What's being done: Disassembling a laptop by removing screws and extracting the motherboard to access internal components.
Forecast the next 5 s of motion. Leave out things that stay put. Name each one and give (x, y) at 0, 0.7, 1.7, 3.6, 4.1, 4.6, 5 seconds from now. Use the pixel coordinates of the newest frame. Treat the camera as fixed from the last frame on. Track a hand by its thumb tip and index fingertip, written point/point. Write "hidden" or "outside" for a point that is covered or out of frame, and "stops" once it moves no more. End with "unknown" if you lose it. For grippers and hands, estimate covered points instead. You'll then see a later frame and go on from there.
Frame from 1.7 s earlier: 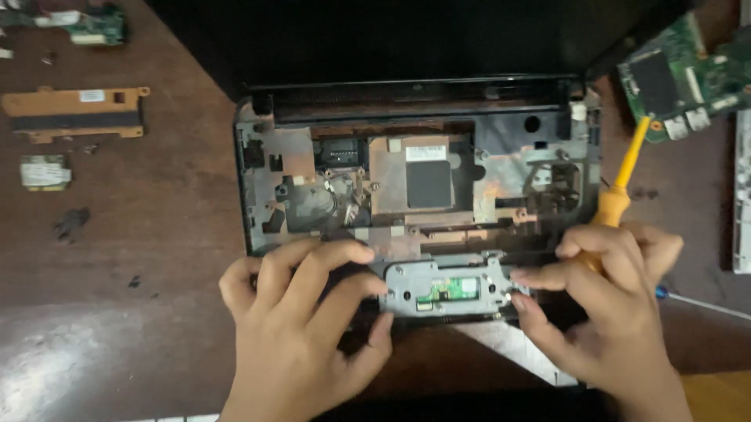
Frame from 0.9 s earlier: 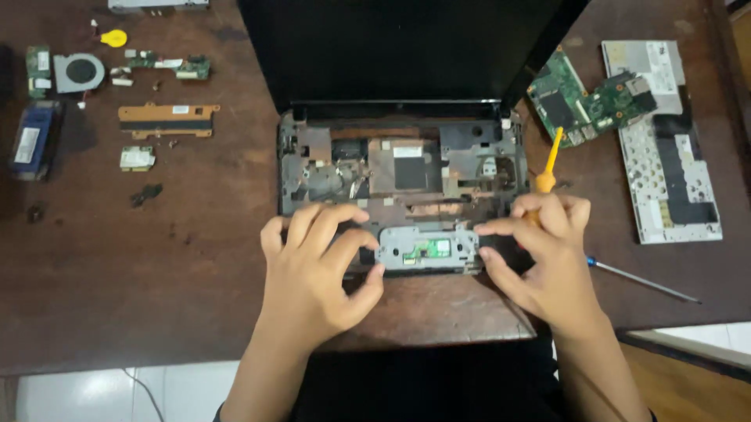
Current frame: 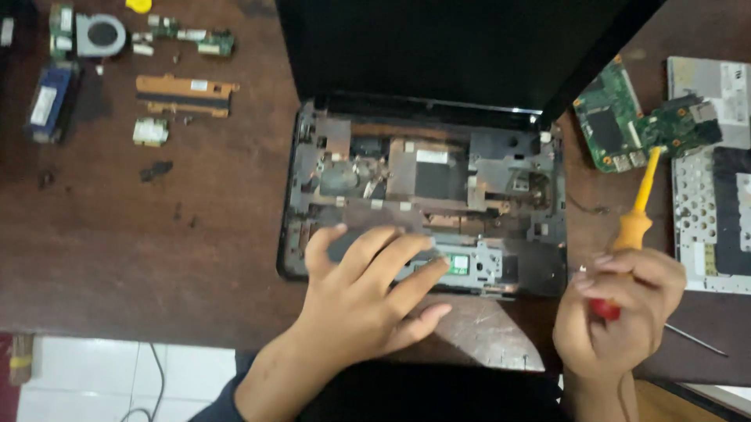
yellow screwdriver with red cap: (634, 226) (574, 221) (582, 220) hidden hidden (602, 398) (621, 322)
silver metal bracket with small green board: (452, 265) (460, 262) (443, 252) stops
tiny black screw: hidden hidden hidden (485, 377) (467, 362) (454, 363) (433, 302)
left hand: (446, 299)/(436, 267) (444, 286)/(434, 276) (196, 223)/(194, 228) (477, 380)/(480, 361) (461, 362)/(471, 352) (447, 363)/(458, 350) (415, 310)/(414, 253)
right hand: (587, 268)/(586, 292) (548, 260)/(503, 265) (548, 270)/(531, 272) unknown

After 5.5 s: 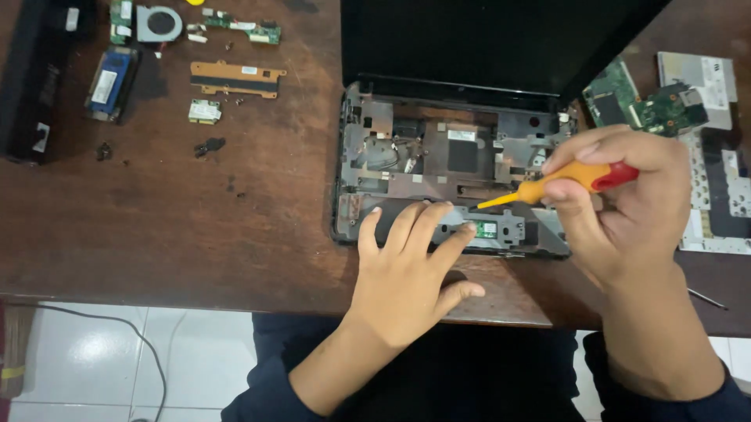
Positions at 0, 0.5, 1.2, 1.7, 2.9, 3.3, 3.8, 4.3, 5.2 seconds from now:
yellow screwdriver with red cap: (535, 191) (506, 178) (514, 184) (517, 186) (508, 183) (514, 182) (506, 185) (510, 189) (512, 187)
tiny black screw: (469, 209) (454, 200) (478, 214) stops
right hand: (552, 181)/(591, 152) (546, 169)/(541, 135) (500, 159)/(525, 162) (531, 160)/(514, 138) (492, 146)/(506, 148) (551, 141)/(505, 124) (497, 156)/(508, 156) (545, 155)/(511, 132) (556, 155)/(515, 110)

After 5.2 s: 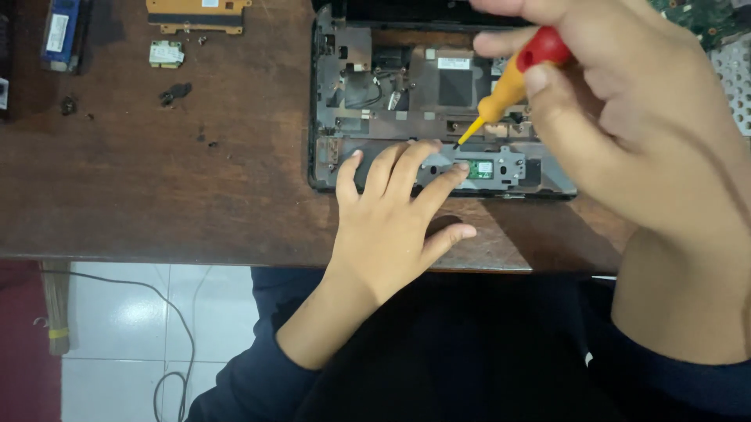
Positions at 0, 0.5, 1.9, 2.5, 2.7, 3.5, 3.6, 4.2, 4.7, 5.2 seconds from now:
right hand: (543, 57)/(493, 4) (475, 70)/(486, 60) (532, 58)/(504, 49) (499, 58)/(509, 74) (509, 54)/(513, 76) (490, 57)/(503, 68) (498, 58)/(499, 69) (495, 84)/(492, 76) (540, 74)/(487, 52) (495, 75)/(507, 62)

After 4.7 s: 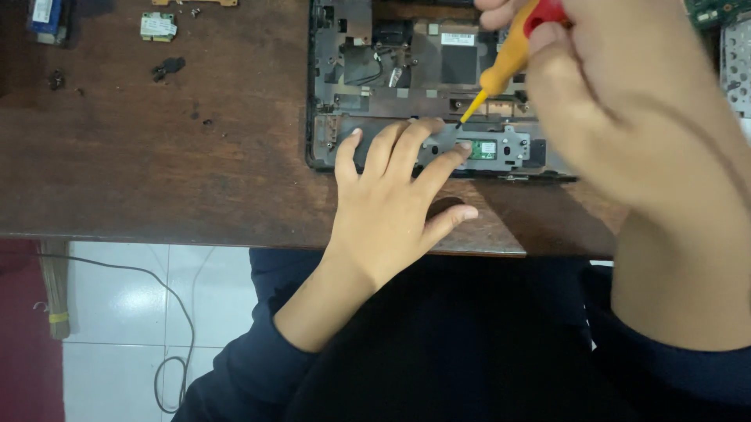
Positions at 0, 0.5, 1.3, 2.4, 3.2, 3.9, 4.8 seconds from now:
yellow screwdriver with red cap: (495, 79) (498, 81) (495, 83) (504, 86) (507, 84) (486, 77) (627, 154)
left hand: (474, 211)/(458, 153) (472, 211)/(458, 151) (473, 211)/(458, 151) (480, 218)/(466, 159) (481, 222)/(464, 162) (468, 219)/(459, 155) (213, 151)/(209, 116)
right hand: (547, 28)/(492, 9) (499, 37)/(512, 24) (528, 27)/(491, 23) (512, 44)/(493, 54) (520, 34)/(509, 47) (538, 34)/(527, 31) (711, 159)/(692, 128)

